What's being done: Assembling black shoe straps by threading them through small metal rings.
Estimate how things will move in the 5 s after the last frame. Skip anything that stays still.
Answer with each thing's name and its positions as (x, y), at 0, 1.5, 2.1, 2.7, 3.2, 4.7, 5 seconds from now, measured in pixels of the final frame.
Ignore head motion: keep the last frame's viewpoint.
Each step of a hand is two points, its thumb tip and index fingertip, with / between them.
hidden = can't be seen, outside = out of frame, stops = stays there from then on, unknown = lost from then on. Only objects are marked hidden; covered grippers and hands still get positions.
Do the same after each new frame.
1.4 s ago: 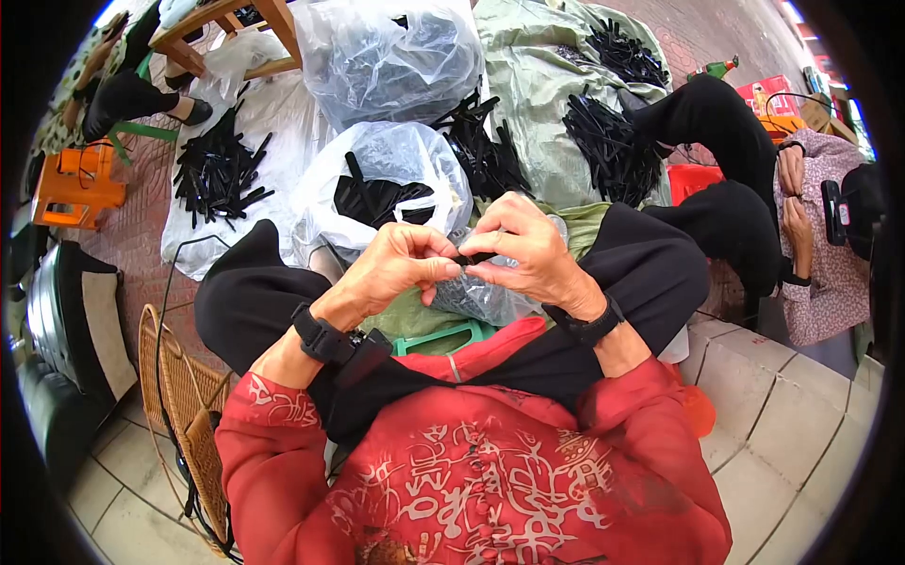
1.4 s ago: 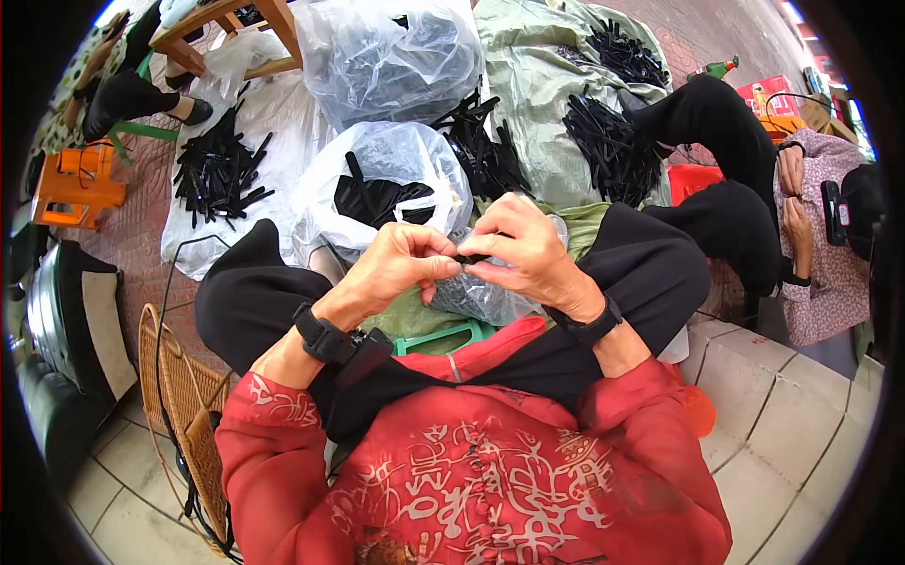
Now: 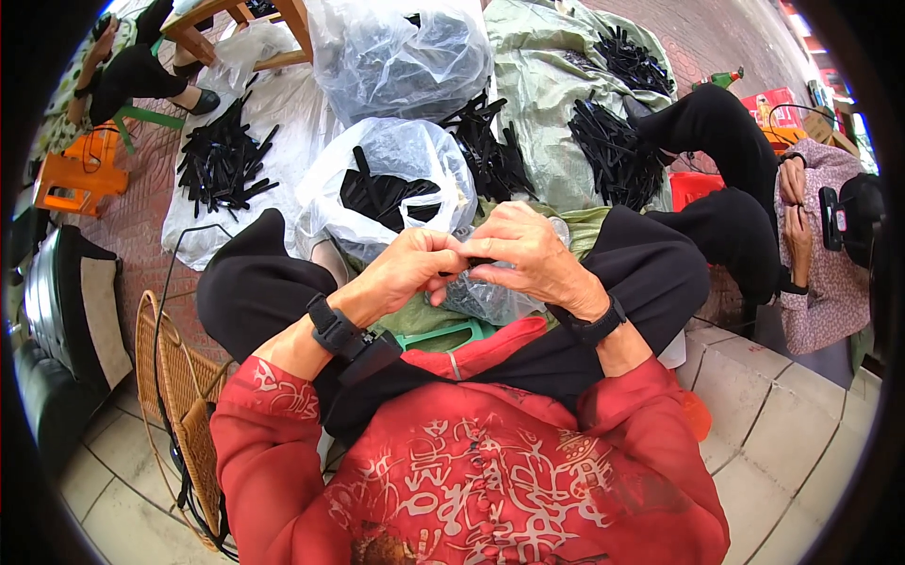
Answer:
black shoe strap: (477, 261) (482, 262) (481, 260) (475, 255) (487, 256) (493, 243) (480, 233)
small metal ring with black loop: hidden (470, 261) (463, 260) (461, 253) (473, 247) (485, 236) (484, 239)
left hand: (463, 263)/(464, 266) (463, 259)/(461, 266) (460, 261)/(455, 264) (453, 250)/(451, 251) (459, 251)/(464, 249) (470, 240)/(481, 236) (465, 228)/(461, 229)
right hand: (481, 277)/(474, 254) (484, 269)/(478, 254) (475, 269)/(468, 249) (470, 266)/(469, 246) (482, 253)/(471, 239) (491, 236)/(490, 227) (476, 247)/(472, 219)

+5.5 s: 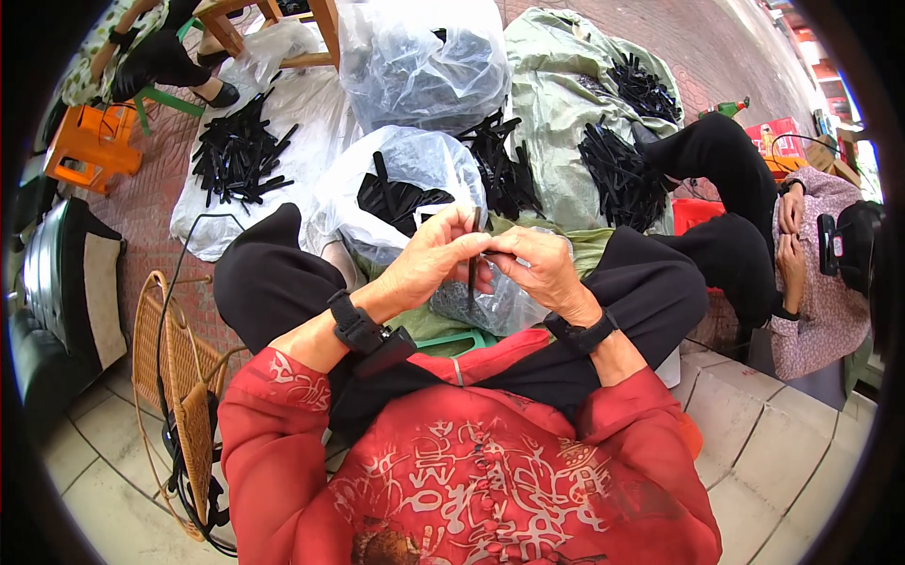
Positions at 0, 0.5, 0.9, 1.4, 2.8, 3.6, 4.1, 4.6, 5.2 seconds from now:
black shoe strap: (474, 261) (490, 260) (493, 258) (500, 226) (484, 242) (483, 240) (486, 244) (483, 262) (490, 271)
small metal ring with black loop: (497, 253) (496, 258) (495, 258) (501, 234) (501, 256) (497, 257) (502, 266) (502, 276) (504, 295)
left hand: (482, 233)/(480, 232) (481, 257)/(481, 269) (478, 254)/(487, 262) (487, 240)/(493, 238) (497, 273)/(500, 258) (495, 270)/(497, 260) (494, 276)/(496, 266) (499, 291)/(500, 285) (494, 303)/(495, 288)
right hand: (498, 257)/(491, 242) (510, 254)/(509, 246) (517, 252)/(515, 243) (518, 230)/(512, 221) (514, 238)/(515, 252) (512, 257)/(505, 246) (517, 270)/(509, 254) (506, 283)/(500, 252) (511, 286)/(498, 278)

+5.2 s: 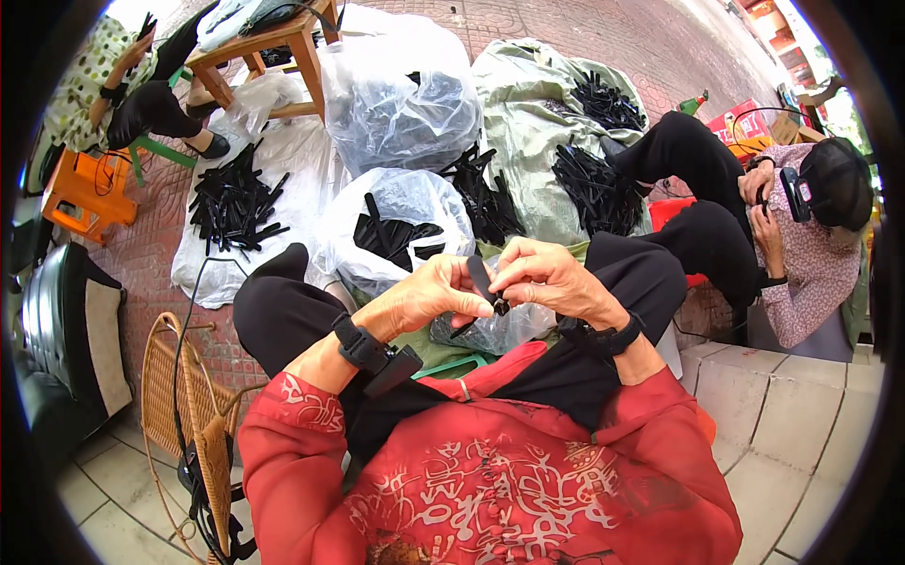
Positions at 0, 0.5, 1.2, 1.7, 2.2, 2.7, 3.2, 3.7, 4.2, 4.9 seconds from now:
black shoe strap: (485, 284) (494, 273) (496, 266) (490, 271) (484, 275) (478, 280) (493, 216) hidden hidden hidden
small metal ring with black loop: (501, 304) (497, 272) (496, 266) hidden hidden hidden hidden hidden hidden hidden
left hand: (492, 312)/(492, 299) (487, 279)/(483, 277) (490, 271)/(493, 270) (477, 280)/(476, 280) (471, 292)/(467, 299) (471, 284)/(457, 287) (439, 242)/(441, 242) (446, 255)/(447, 255) (465, 266)/(465, 273) (402, 247)/(401, 246)
right hand: (506, 294)/(493, 289) (503, 257)/(500, 262) (506, 248)/(503, 253) (482, 276)/(488, 270) (483, 284)/(486, 287) (483, 270)/(483, 278) (508, 211)/(508, 214) (495, 212)/(497, 222) (504, 296)/(497, 295) (494, 335)/(489, 321)

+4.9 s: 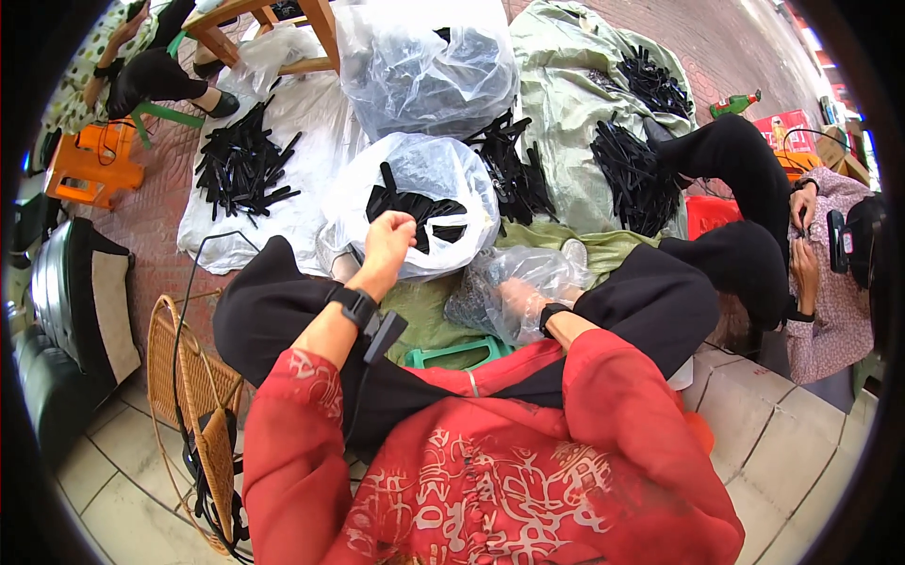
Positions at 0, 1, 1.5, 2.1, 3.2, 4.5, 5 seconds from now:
black shoe strap: hidden (414, 194) (497, 225) (491, 246) (481, 262) (482, 282) (490, 276)
small metal ring with black loop: hidden hidden (558, 229) (521, 212) (512, 237) (505, 267) (503, 269)
left hand: (415, 225)/(414, 223) (413, 213)/(414, 214) (482, 245)/(488, 211) (492, 242)/(498, 234) (485, 252)/(492, 252) (491, 269)/(494, 266) (495, 267)/(493, 265)
right hand: (507, 319)/(504, 303) (544, 295)/(541, 290) (561, 242)/(546, 227) (538, 208)/(521, 210) (533, 214)/(518, 210) (513, 267)/(499, 249) (513, 269)/(503, 257)

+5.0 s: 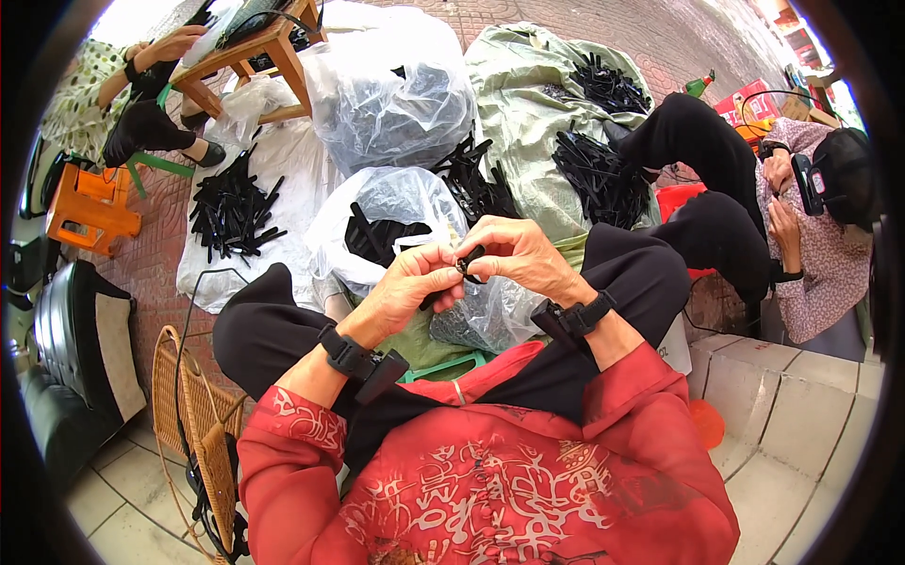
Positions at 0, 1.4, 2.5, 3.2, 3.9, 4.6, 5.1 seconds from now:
black shoe strap: (452, 275) (452, 276) (477, 262) (482, 275) (474, 273) (485, 273) (479, 280)
small metal ring with black loop: (464, 268) (461, 274) (464, 269) (462, 273) (459, 277) (468, 282) (464, 287)
left hand: (458, 268)/(456, 267) (449, 273)/(454, 272) (456, 272)/(458, 274) (470, 269)/(449, 268) (459, 287)/(456, 286) stops
right hand: (471, 266)/(462, 257) (478, 270)/(469, 249) (471, 283)/(462, 263) (471, 282)/(467, 266) (479, 286)/(468, 263) (481, 293)/(471, 275) (478, 296)/(467, 278)

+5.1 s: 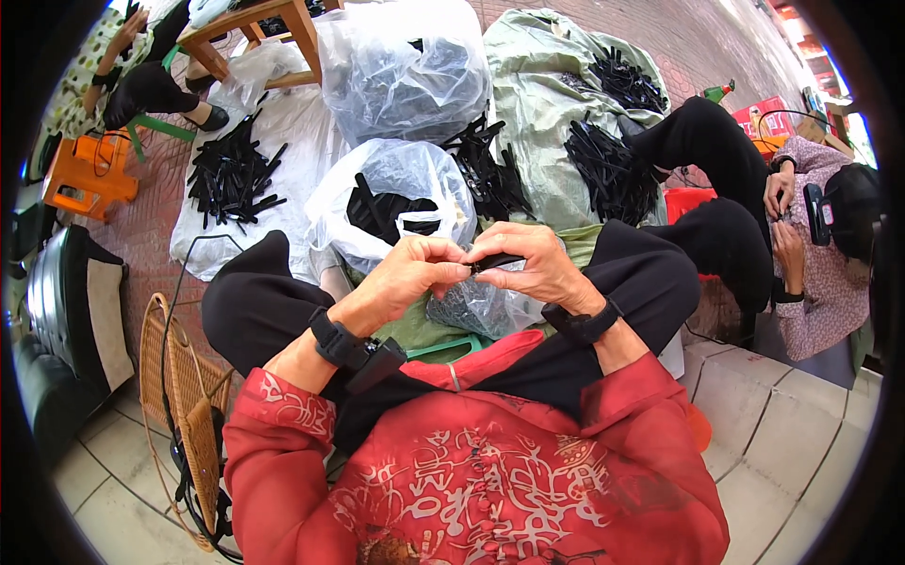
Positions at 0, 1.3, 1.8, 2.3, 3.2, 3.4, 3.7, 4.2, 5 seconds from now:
black shoe strap: (488, 263) (500, 268) (492, 275) (489, 278) (476, 265) (471, 264) (467, 260) (471, 250) (485, 237)
small metal ring with black loop: (472, 268) (490, 270) (482, 277) (477, 280) (467, 266) (468, 264) (466, 260) (469, 248) (466, 232)
left hand: (468, 271)/(469, 270) (462, 288)/(466, 268) (473, 283)/(474, 278) (466, 280)/(466, 284) (457, 268)/(455, 274) (458, 268)/(457, 271) (459, 263)/(461, 265) (462, 253)/(472, 246) (470, 245)/(462, 242)
right hand: (486, 279)/(477, 259) (501, 278)/(493, 254) (492, 282)/(481, 261) (488, 285)/(478, 268) (482, 274)/(468, 257) (482, 266)/(472, 261) (474, 260)/(477, 259) (479, 249)/(484, 250) (482, 252)/(475, 238)

